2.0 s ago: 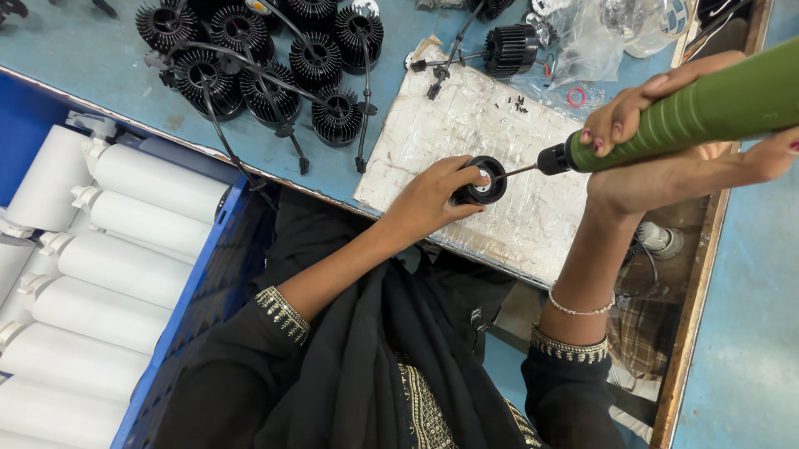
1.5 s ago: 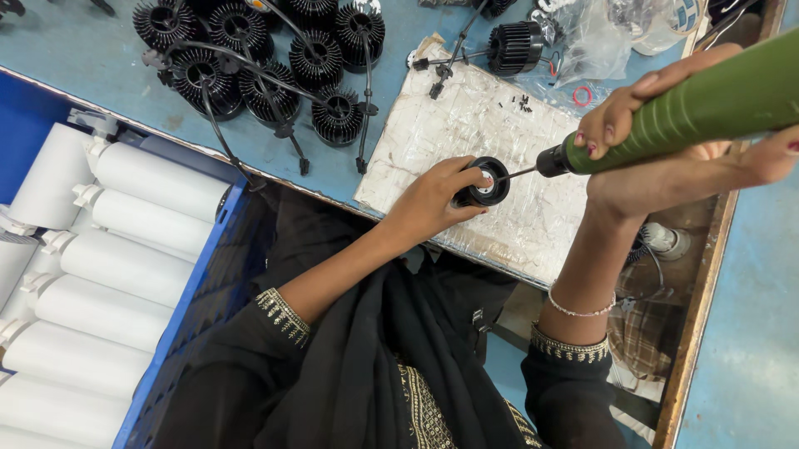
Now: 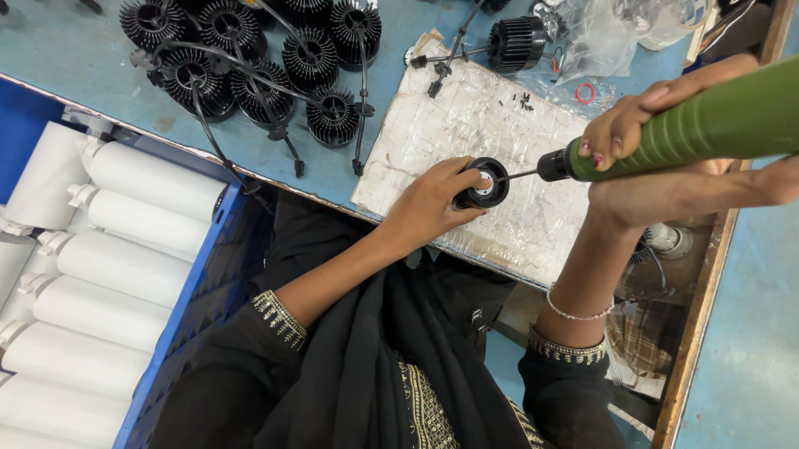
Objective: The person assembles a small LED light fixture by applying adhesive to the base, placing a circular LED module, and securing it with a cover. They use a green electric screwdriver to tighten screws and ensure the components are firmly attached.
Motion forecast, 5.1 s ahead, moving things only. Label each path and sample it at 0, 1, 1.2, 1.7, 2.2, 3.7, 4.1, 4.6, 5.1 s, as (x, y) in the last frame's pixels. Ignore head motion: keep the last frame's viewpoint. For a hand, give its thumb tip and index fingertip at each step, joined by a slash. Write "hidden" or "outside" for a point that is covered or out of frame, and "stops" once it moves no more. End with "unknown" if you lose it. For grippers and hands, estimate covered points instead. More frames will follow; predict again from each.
green electric screwdriver: (684, 127) (670, 109) (678, 107) (748, 131) (794, 124) (765, 162) (766, 154) (774, 143) (749, 150)
round black LED housing with cable: (483, 182) (485, 181) (485, 183) (490, 189) (506, 193) stops
left hand: (482, 214)/(481, 181) (481, 214)/(481, 179) (481, 213)/(480, 182) (466, 208)/(491, 190) (514, 94)/(504, 87) (521, 204)/(548, 161) (527, 195)/(556, 158) (512, 177)/(541, 153) (506, 225)/(548, 150)
right hand: outside/(658, 121) (783, 150)/(640, 108) (789, 164)/(643, 111) outside/(722, 129) outside/(744, 126) outside/(765, 148) outside/(793, 129) outside/(735, 133) outside/(722, 131)

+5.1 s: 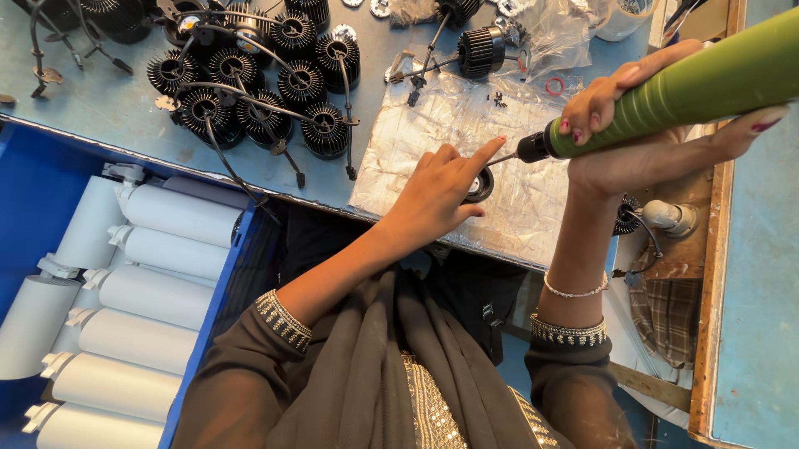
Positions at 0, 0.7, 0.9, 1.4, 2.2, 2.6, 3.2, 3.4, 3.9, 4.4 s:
green electric screwdriver: (668, 99) (644, 101) (635, 99) (624, 106) (646, 109) (649, 107) (657, 110) (662, 108) (679, 110) (680, 114)
left hand: (479, 212)/(500, 134) (472, 205)/(469, 151) (468, 212)/(461, 172) (466, 211)/(460, 176) (466, 154)/(470, 153) (470, 160)/(473, 155) (468, 163)/(466, 160) (473, 161)/(472, 161) (480, 174)/(477, 156) (475, 175)/(478, 138)
right hand: (782, 145)/(642, 87) (767, 147)/(622, 92) (767, 137)/(619, 93) (757, 157)/(621, 85) (771, 145)/(650, 83) (771, 158)/(648, 87) (782, 149)/(645, 96) outside/(649, 90) outside/(686, 88) outside/(695, 94)

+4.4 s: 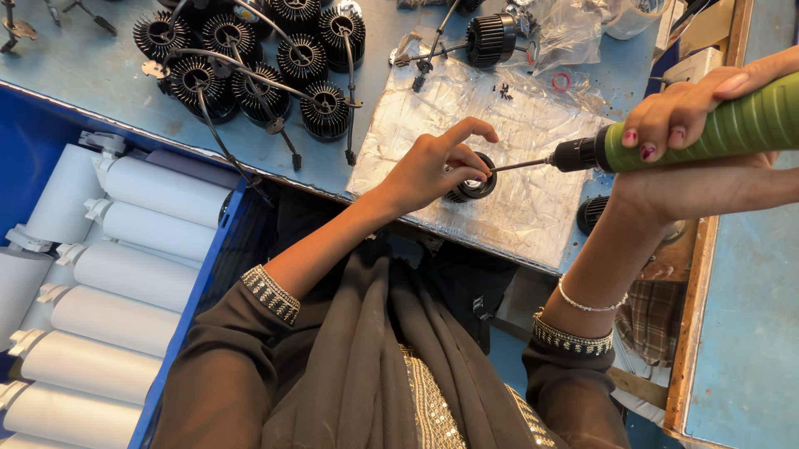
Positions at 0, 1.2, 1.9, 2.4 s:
green electric screwdriver: (694, 130) (687, 136) (685, 166) (686, 178)
left hand: (483, 176)/(490, 139) (476, 178)/(503, 134) (466, 216)/(505, 148) (472, 203)/(485, 144)
right hand: outside/(711, 111) outside/(687, 109) (773, 248)/(661, 146) (769, 262)/(651, 158)

